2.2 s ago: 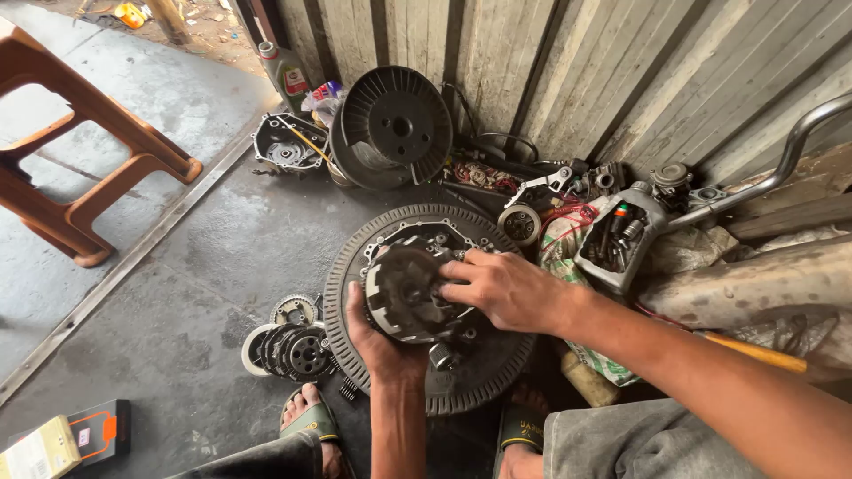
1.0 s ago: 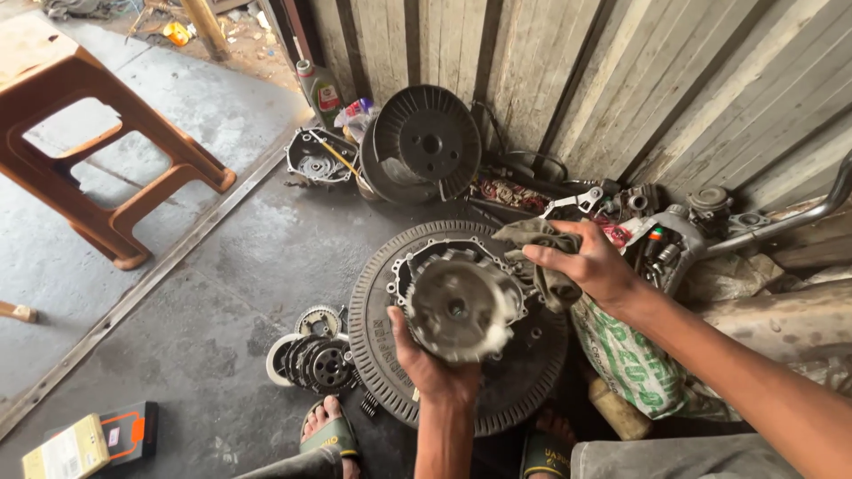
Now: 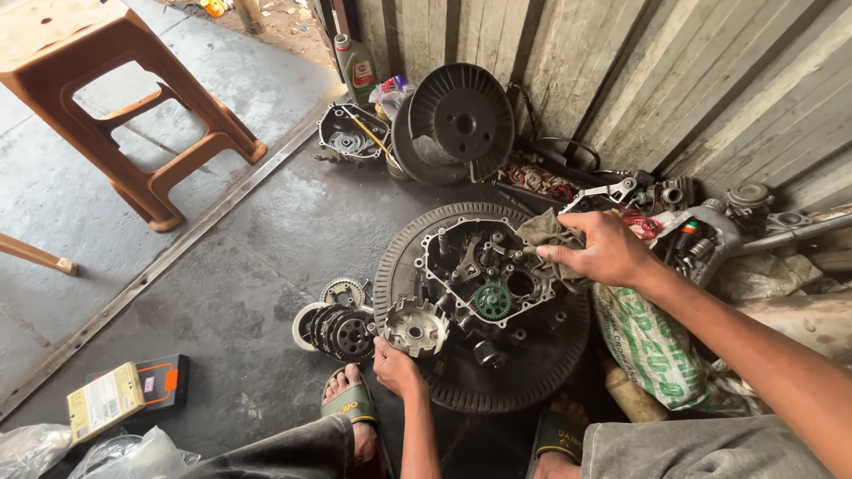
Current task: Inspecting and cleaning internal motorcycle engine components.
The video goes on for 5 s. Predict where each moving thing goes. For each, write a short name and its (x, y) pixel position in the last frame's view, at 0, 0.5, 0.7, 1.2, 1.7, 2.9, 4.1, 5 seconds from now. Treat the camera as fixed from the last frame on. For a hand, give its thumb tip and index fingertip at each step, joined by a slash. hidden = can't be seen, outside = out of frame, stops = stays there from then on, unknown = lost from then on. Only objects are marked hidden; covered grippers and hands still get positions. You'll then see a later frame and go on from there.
dirty grey-brown rag: (551, 242) (559, 236) (559, 234) (564, 236) (566, 227) (491, 296) (510, 265) (513, 262)
left hand: (377, 337)/(383, 335) (375, 347)/(381, 335) (376, 343)/(384, 332) (378, 343)/(383, 340) (363, 332)/(362, 332) (468, 301)/(471, 293) (506, 309)/(488, 280) (503, 301)/(481, 282)
right hand: (540, 252)/(550, 236) (549, 244)/(558, 226) (550, 244)/(559, 228) (556, 241)/(580, 235) (549, 234)/(575, 208) (508, 300)/(502, 292) (507, 269)/(503, 259) (509, 267)/(506, 255)

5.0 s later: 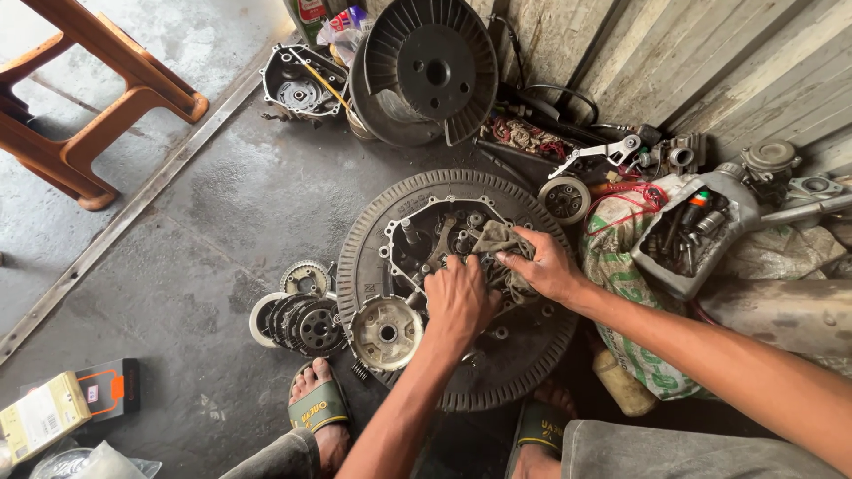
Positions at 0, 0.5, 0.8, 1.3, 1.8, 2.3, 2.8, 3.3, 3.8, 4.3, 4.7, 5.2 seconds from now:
dirty grey-brown rag: (502, 249) (502, 249) (502, 248) (505, 249) (504, 250) (503, 249) (506, 249) (504, 249) (503, 250) (502, 251) (501, 251) (492, 266)
left hand: (490, 292)/(465, 270) (490, 321)/(483, 282) (487, 329)/(474, 291) (448, 330)/(502, 313) (462, 306)/(463, 293) (467, 315)/(464, 299) (460, 326)/(503, 300) (450, 310)/(502, 299) (454, 297)/(498, 314) (466, 294)/(496, 303) (454, 301)/(455, 290) (467, 286)/(482, 281)
right hand: (498, 256)/(493, 239) (499, 255)/(496, 241) (499, 254)/(498, 239) (502, 256)/(499, 238) (501, 256)/(497, 242) (500, 257)/(496, 241) (502, 256)/(496, 242) (501, 256)/(496, 244) (499, 256)/(494, 243) (497, 257)/(492, 245) (497, 255)/(491, 245) (501, 282)/(501, 279)

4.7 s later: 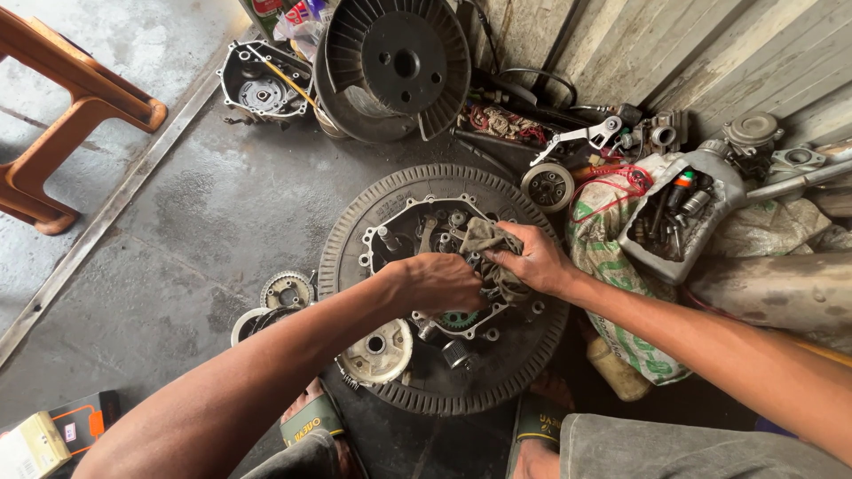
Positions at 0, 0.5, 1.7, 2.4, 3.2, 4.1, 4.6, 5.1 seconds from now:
dirty grey-brown rag: (490, 247) (482, 263) (509, 287) (521, 307) stops
left hand: (446, 302)/(447, 290) (459, 285)/(473, 279) (442, 291)/(452, 281) (443, 293)/(435, 291) (448, 293)/(445, 288) (453, 292)/(457, 280) (459, 287)/(452, 280) (465, 309)/(459, 285)
right hand: (486, 252)/(479, 242) (493, 279)/(493, 275) (484, 289)/(477, 267) (473, 288)/(467, 277) (477, 301)/(470, 281) (476, 299)/(465, 278) (476, 313)/(478, 284) (470, 318)/(473, 298)

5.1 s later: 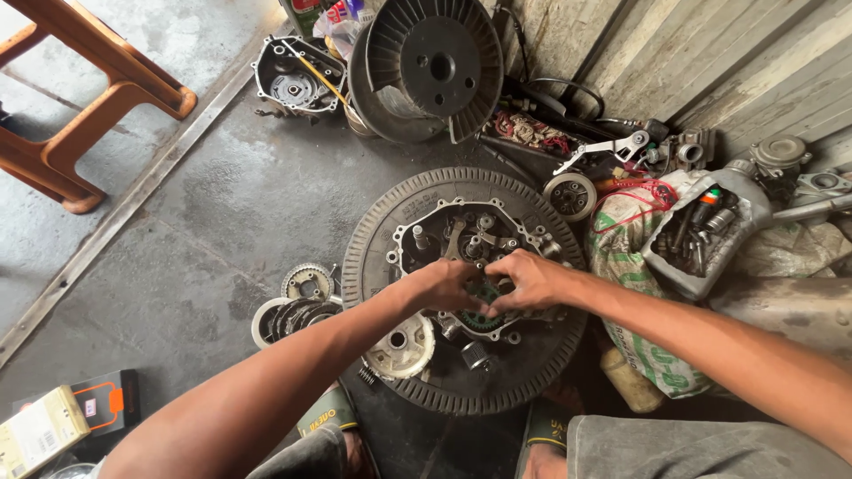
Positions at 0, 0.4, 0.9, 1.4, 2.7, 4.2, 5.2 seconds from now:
dirty grey-brown rag: (534, 310) (543, 310) (531, 311) (518, 274) (526, 273) (520, 276) (519, 270)
left hand: (484, 308)/(478, 284) (487, 309)/(478, 283) (486, 316)/(472, 284) (488, 311)/(491, 270) (441, 293)/(476, 285) (488, 318)/(491, 284) (472, 313)/(478, 289)
right hand: (490, 316)/(492, 297) (503, 301)/(499, 296) (492, 295)/(493, 281) (497, 276)/(502, 259) (510, 253)/(515, 243) (506, 260)/(510, 253) (504, 258)/(507, 253)

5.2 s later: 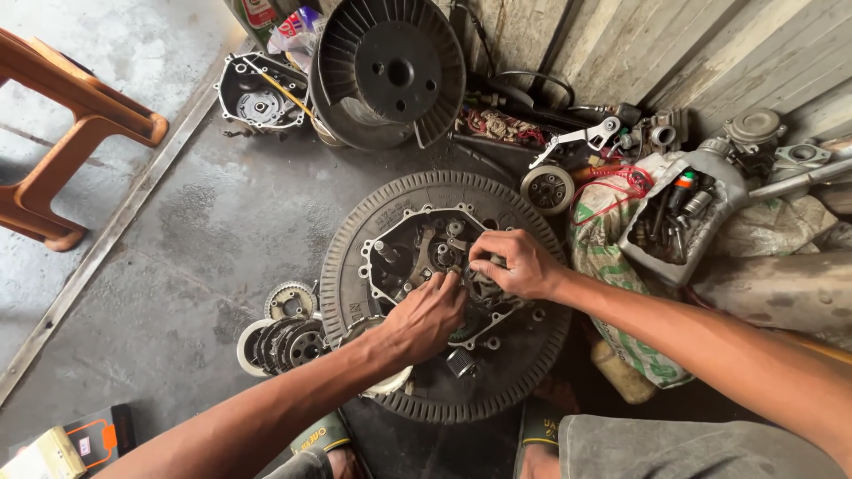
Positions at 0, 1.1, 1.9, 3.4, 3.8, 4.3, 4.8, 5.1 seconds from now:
dirty grey-brown rag: (490, 275) (477, 284) (467, 273) (430, 303) (431, 303) (430, 296) (437, 299) (451, 292)
left hand: (449, 322)/(452, 297) (382, 285)/(348, 273) (406, 308)/(370, 287) (408, 306)/(374, 283) stops
right hand: (473, 264)/(477, 259) (490, 294)/(466, 285) (440, 318)/(454, 311) (430, 326)/(436, 318) (440, 329)/(438, 329) (434, 328)/(435, 321) (455, 278)/(453, 294) (477, 223)/(470, 246)

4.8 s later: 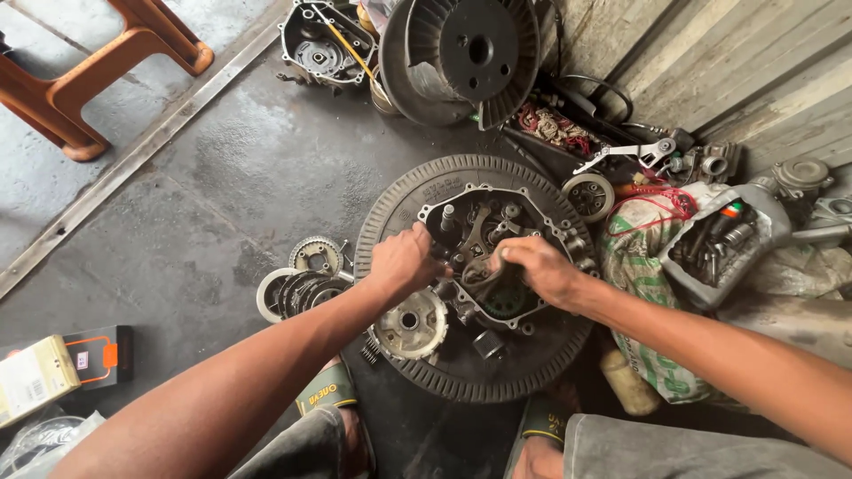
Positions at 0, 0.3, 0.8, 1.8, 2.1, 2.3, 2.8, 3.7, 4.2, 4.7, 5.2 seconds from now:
dirty grey-brown rag: (482, 274) (510, 268) (613, 219) (528, 249) (511, 251) (519, 257) (494, 257) (474, 259) (474, 263) (486, 273) (525, 254)
right hand: (504, 257)/(498, 272) (551, 206)/(539, 228) (633, 161)/(630, 149) (487, 295)/(480, 271) (494, 280)/(478, 264) (548, 267)/(536, 253) (497, 270)/(491, 269) (458, 317)/(444, 276) (460, 311)/(467, 286) (475, 310)/(482, 271) (537, 282)/(514, 263)

